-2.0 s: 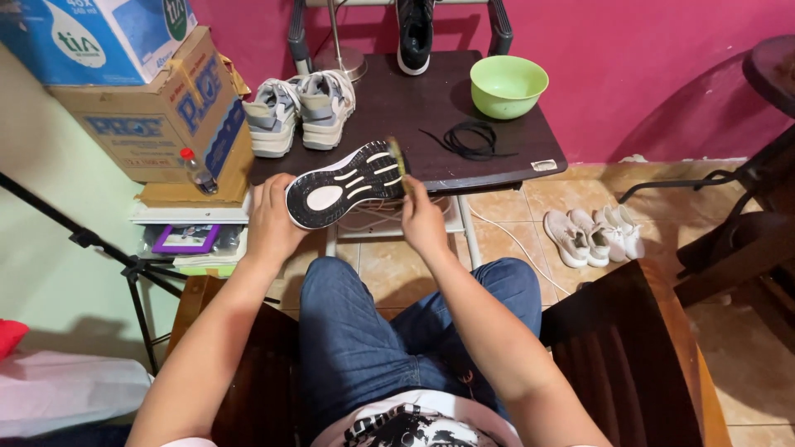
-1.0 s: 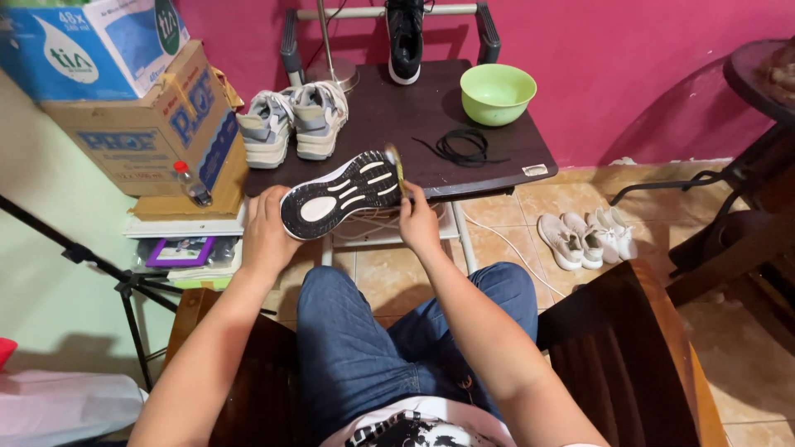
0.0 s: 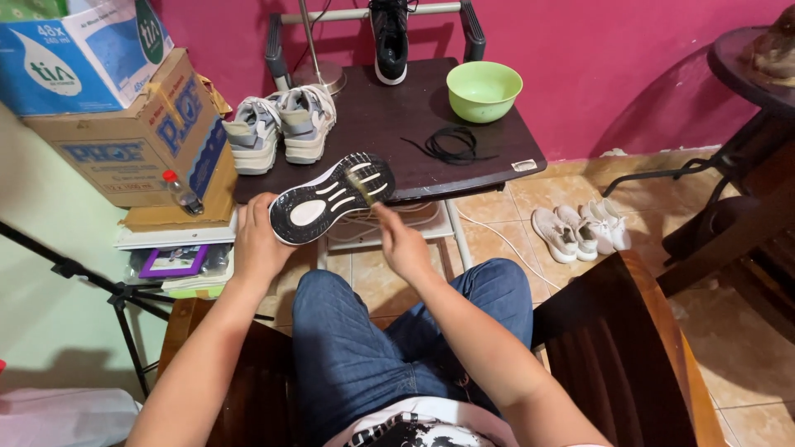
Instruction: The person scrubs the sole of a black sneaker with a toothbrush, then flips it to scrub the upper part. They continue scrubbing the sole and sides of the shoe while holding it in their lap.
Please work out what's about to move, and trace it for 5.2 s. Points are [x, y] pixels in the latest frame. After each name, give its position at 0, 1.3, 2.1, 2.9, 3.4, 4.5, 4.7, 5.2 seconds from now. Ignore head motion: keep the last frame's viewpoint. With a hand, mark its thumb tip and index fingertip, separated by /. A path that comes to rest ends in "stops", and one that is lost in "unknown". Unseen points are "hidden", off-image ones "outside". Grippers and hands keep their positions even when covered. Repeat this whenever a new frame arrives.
yellow toothbrush: [368, 199] [363, 204] [397, 195] [405, 203] [370, 216] [403, 210] [407, 210] [396, 210]
left hand: [296, 239]/[272, 197] [295, 243]/[272, 198] [299, 242]/[272, 198] [297, 239]/[274, 197] [301, 242]/[274, 199] [311, 246]/[274, 200] stops
right hand: [382, 228]/[374, 206] [381, 238]/[371, 214] [400, 221]/[395, 200] [406, 229]/[405, 206] [381, 246]/[373, 222] [410, 240]/[408, 217] [412, 238]/[409, 213] [403, 241]/[399, 216]

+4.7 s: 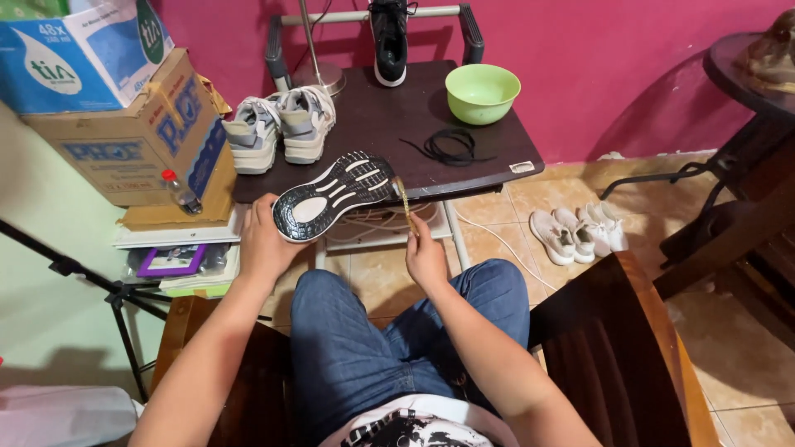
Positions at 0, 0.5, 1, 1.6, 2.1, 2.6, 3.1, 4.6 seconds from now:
black sneaker with white midsole: [333, 195] [335, 194] [335, 193] [334, 196] [344, 193] [353, 197] [354, 196] [383, 188]
yellow toothbrush: [406, 209] [396, 209] [354, 226] [386, 206] [363, 220] [373, 205] [366, 232] [448, 271]
left hand: [311, 242]/[275, 198] [315, 242]/[277, 198] [320, 239]/[276, 198] [327, 234]/[276, 208] [325, 239]/[293, 200] [324, 245]/[310, 201] [329, 241]/[311, 198] [386, 233]/[390, 235]
right hand: [411, 236]/[408, 212] [402, 240]/[399, 215] [372, 257]/[362, 233] [393, 226]/[386, 203] [390, 246]/[369, 222] [388, 232]/[372, 209] [400, 255]/[380, 238] [428, 292]/[429, 303]

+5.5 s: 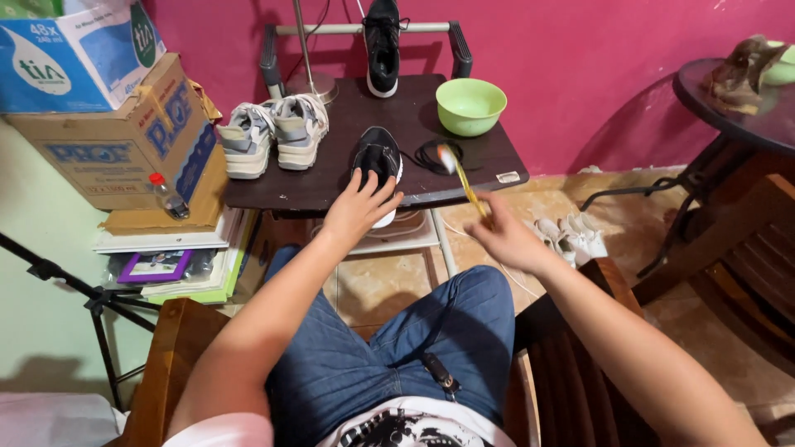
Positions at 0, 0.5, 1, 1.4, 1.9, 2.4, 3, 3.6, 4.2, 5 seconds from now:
black sneaker with white midsole: [376, 168] [371, 179] [371, 179] [371, 179] [371, 179] [382, 175] [348, 247] [378, 266] [374, 265] [364, 275]
yellow toothbrush: [467, 186] [520, 243] [509, 244] [511, 245] [505, 252] [492, 258] [475, 214] [436, 233] [466, 217] [476, 204]
left hand: [372, 211]/[401, 193] [487, 396]/[530, 372] unknown
right hand: [471, 229]/[471, 199] [532, 280]/[529, 254] [527, 280]/[517, 250] [525, 283]/[518, 253] [521, 286]/[515, 261] [513, 278]/[500, 272] [502, 257]/[495, 222] [474, 269]/[463, 239] [478, 267]/[476, 232] [495, 253]/[488, 219]

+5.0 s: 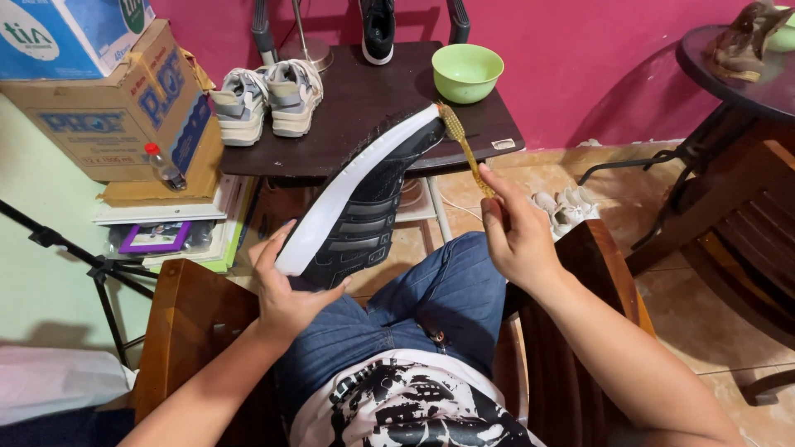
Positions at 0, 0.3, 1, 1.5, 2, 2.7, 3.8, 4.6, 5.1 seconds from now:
black sneaker with white midsole: [355, 202] [355, 205] [356, 206] [360, 204] [374, 215] [368, 212] [375, 208] [365, 205] [374, 220]
yellow toothbrush: [470, 154] [477, 151] [451, 169] [423, 190] [464, 156] [449, 181] [434, 191] [461, 168] [406, 216]
left hand: [347, 274]/[279, 236] [347, 275]/[281, 235] [344, 275]/[284, 235] [348, 276]/[290, 235] [352, 278]/[303, 242] [355, 286]/[298, 234] [358, 302]/[304, 234] [358, 296]/[296, 230] [359, 292]/[307, 237]
right hand: [488, 204]/[481, 169] [496, 202]/[488, 167] [475, 216]/[462, 184] [455, 227]/[440, 196] [482, 209]/[473, 177] [463, 220]/[461, 187] [465, 222]/[452, 197] [473, 215]/[460, 190] [445, 246]/[425, 220]

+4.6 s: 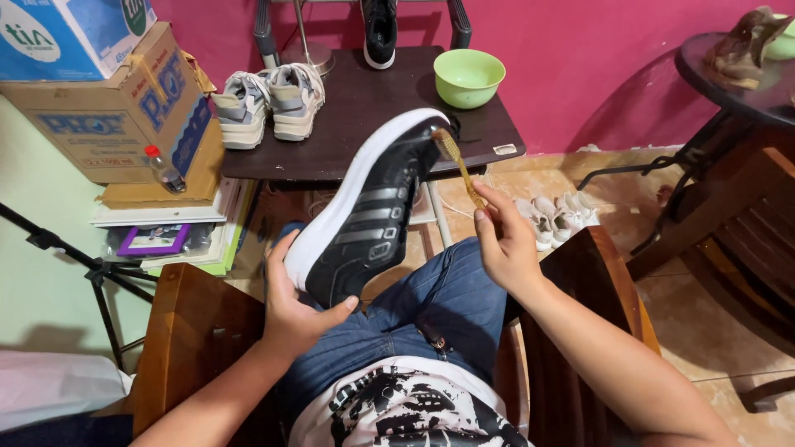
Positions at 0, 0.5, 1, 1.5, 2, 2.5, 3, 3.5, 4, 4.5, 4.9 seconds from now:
black sneaker with white midsole: [366, 209] [376, 224] [374, 228] [370, 225] [361, 222] [362, 220] [362, 218] [357, 214] [360, 215] stops
yellow toothbrush: [463, 173] [407, 220] [456, 178] [396, 243] [415, 216] [384, 261] [418, 223] [432, 211] [414, 237] [440, 210] [416, 241]
left hand: [359, 300]/[297, 234] [360, 296]/[307, 241] [355, 291]/[311, 241] [350, 281]/[312, 239] [340, 279]/[305, 238] [342, 280]/[304, 237] [346, 280]/[297, 237] [345, 285]/[284, 233] [344, 292]/[283, 232] stops
right hand: [475, 219]/[462, 194] [446, 250]/[426, 224] [466, 228]/[458, 199] [440, 268]/[428, 253] [448, 262]/[427, 237] [432, 281]/[409, 260] [449, 259]/[431, 240] [456, 251]/[440, 232] [451, 259]/[435, 240] [462, 245]/[451, 221] [452, 258]/[436, 239]

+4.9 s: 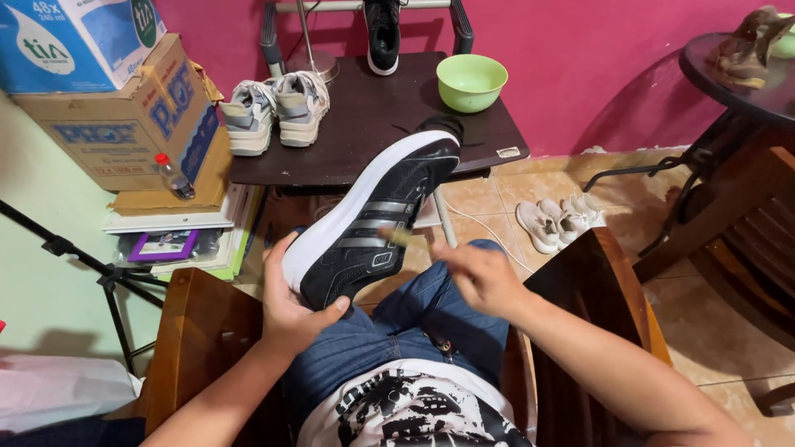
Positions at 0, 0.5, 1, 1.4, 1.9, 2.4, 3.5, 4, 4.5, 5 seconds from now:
black sneaker with white midsole: [368, 220] [372, 221] [372, 219] [380, 228] [381, 231] [372, 225] [366, 230] [375, 237] stops
yellow toothbrush: [420, 245] [420, 245] [441, 215] [421, 243] [447, 235] [405, 263] [415, 228] [406, 239] [419, 227] [399, 265]
left hand: [351, 299]/[293, 234] [352, 299]/[299, 234] [352, 300]/[298, 233] [356, 308]/[307, 237] [354, 310]/[305, 240] [348, 301]/[296, 237] [355, 292]/[307, 244] [359, 296]/[322, 254] stops
right hand: [456, 262]/[440, 243] [457, 262]/[440, 246] [463, 249]/[453, 229] [456, 259]/[440, 244] [469, 248]/[452, 237] [450, 266]/[429, 259] [451, 248]/[436, 226] [438, 265]/[422, 243] [443, 263]/[426, 242] [438, 276]/[417, 261]

